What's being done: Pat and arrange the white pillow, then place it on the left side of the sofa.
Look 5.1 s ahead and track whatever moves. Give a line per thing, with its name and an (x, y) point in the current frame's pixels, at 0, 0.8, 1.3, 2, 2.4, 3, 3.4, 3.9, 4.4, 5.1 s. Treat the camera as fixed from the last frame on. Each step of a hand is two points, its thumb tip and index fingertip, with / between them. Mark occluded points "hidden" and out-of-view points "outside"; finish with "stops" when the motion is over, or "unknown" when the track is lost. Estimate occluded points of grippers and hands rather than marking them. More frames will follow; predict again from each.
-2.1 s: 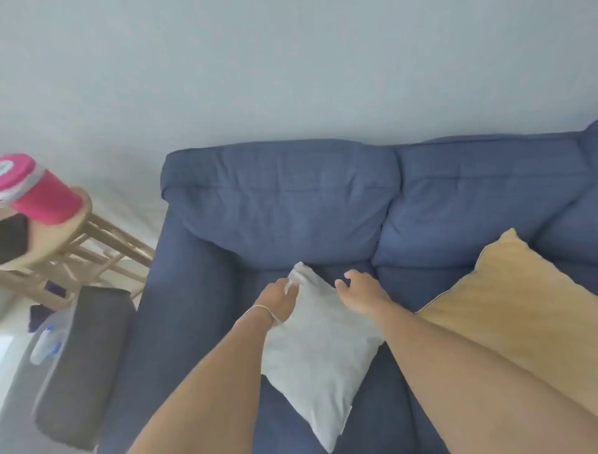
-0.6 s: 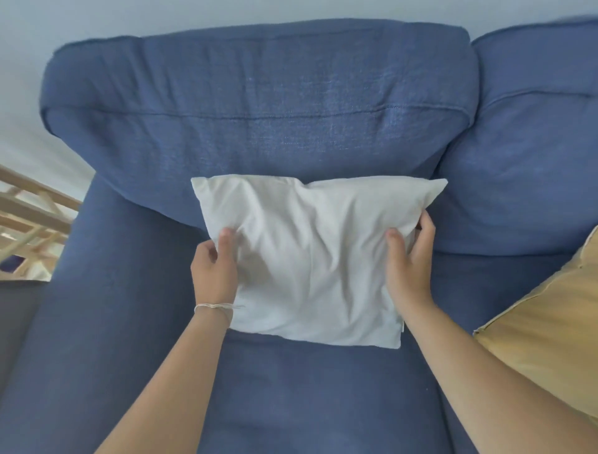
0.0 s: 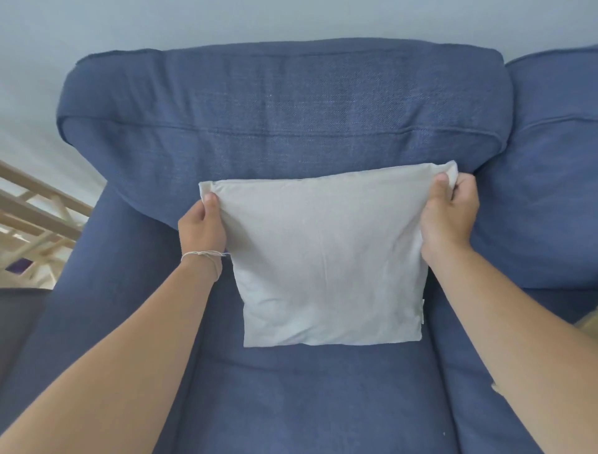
left hand: (210, 193)/(213, 221) (246, 347)/(249, 355) (235, 293)/(240, 288) (224, 247)/(240, 266) (214, 226)/(239, 237) (206, 193)/(221, 216) (195, 183)/(205, 208) (304, 301)/(286, 216) (298, 319)/(294, 231) (307, 317)/(298, 260)
right hand: (443, 177)/(439, 189) (418, 334)/(423, 348) (432, 291)/(423, 282) (433, 236)/(413, 241) (443, 227)/(420, 238) (447, 181)/(435, 194) (451, 171)/(437, 185) (355, 279)/(359, 219) (343, 302)/(343, 230) (336, 292)/(346, 246)

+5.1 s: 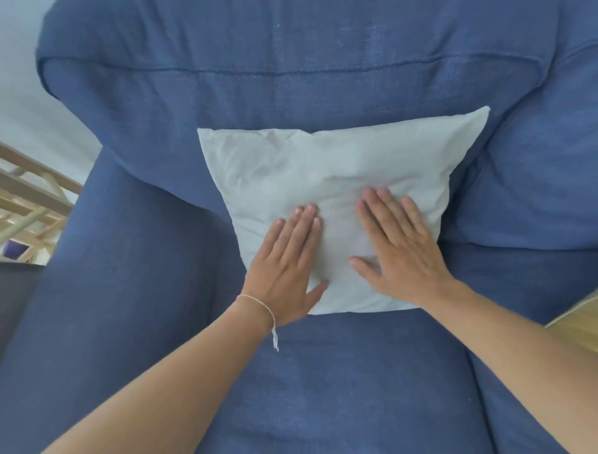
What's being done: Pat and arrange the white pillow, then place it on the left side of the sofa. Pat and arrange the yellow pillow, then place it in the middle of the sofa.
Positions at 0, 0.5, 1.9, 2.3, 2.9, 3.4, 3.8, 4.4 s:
yellow pillow: (581, 323) (581, 323) (581, 323) (581, 323) (581, 323) (581, 323) outside outside
left hand: (323, 281)/(312, 218) (341, 231)/(319, 173) outside outside outside outside outside outside
right hand: (354, 252)/(365, 200) (371, 198)/(376, 151) outside outside outside outside outside outside

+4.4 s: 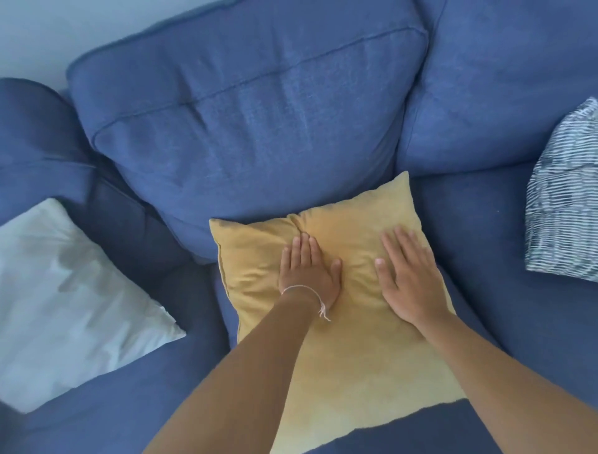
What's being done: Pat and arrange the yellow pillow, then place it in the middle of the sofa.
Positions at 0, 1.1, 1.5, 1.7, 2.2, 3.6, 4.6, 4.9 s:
yellow pillow: (338, 314) (331, 317) (331, 317) (331, 317) (325, 301) (301, 216) (308, 229) (305, 227)
left hand: (337, 251)/(309, 228) (316, 263)/(304, 237) (295, 263)/(287, 238) (296, 270)/(284, 242) (245, 239)/(231, 222) (130, 178)/(159, 204) (228, 325)/(238, 313) (251, 337)/(249, 355)
right hand: (382, 258)/(387, 232) (369, 275)/(375, 239) (325, 256)/(331, 217) (340, 268)/(346, 239) (350, 213)/(359, 191) (422, 99)/(414, 126) (428, 261)/(416, 249) (421, 274)/(424, 287)

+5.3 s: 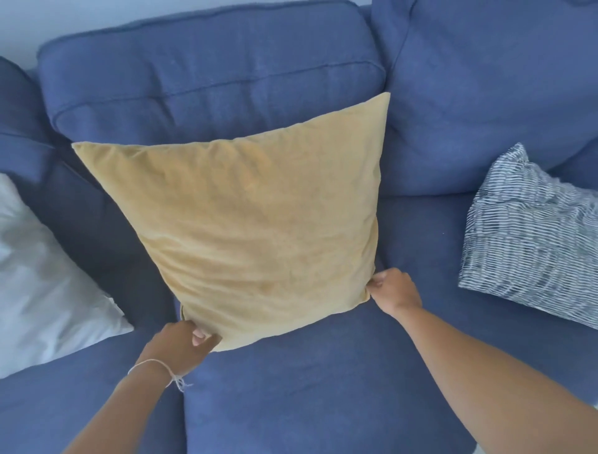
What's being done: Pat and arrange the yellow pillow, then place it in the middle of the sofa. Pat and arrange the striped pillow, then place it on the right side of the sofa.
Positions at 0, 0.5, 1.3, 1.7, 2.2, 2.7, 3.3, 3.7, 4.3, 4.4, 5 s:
yellow pillow: (266, 229) (541, 190) stops
black and white striped pillow: (534, 239) (534, 239) (534, 239) (534, 239) (534, 239) (534, 239) (534, 239) (534, 239) (540, 250) (539, 253) (580, 182)
left hand: (215, 334)/(204, 346) (204, 368)/(204, 375) (462, 305)/(449, 286) (582, 232)/(562, 212) (562, 230)/(527, 199) (547, 221)/(526, 198) (523, 235)/(503, 213) (541, 234)/(522, 215) (504, 184)/(464, 180) (484, 183)/(447, 192) (504, 149)/(505, 151)
right hand: (374, 287)/(384, 294) (375, 307)/(380, 298) (586, 310)/(575, 293) outside/(590, 236) (578, 235)/(574, 216) (579, 217)/(581, 196) (573, 234)/(560, 215) (570, 228)/(567, 209) outside (596, 199)/outside outside

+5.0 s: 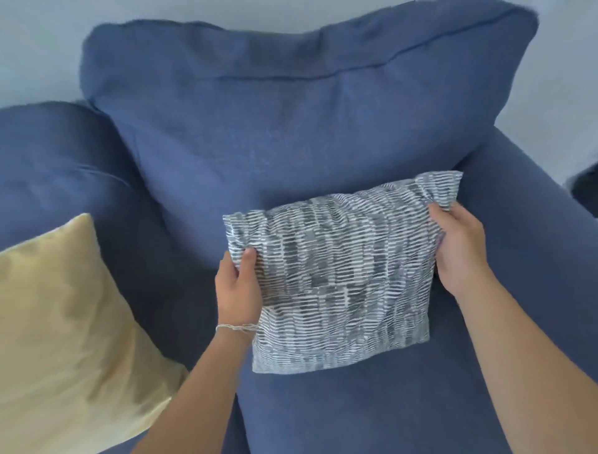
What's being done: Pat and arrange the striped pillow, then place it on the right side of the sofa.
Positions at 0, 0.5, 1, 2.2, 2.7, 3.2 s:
black and white striped pillow: (341, 276) (359, 258) (350, 247) (352, 247) (356, 240) (356, 240)
left hand: (247, 249)/(258, 246) (245, 212)/(261, 226) (225, 216)/(248, 218) (258, 262)/(269, 290) (331, 244)/(315, 219) (321, 212)/(292, 185)
right hand: (426, 207)/(417, 197) (441, 158)/(425, 181) (458, 146)/(439, 164) (431, 229)/(416, 234) (392, 223)/(399, 192) (382, 194)/(385, 163)

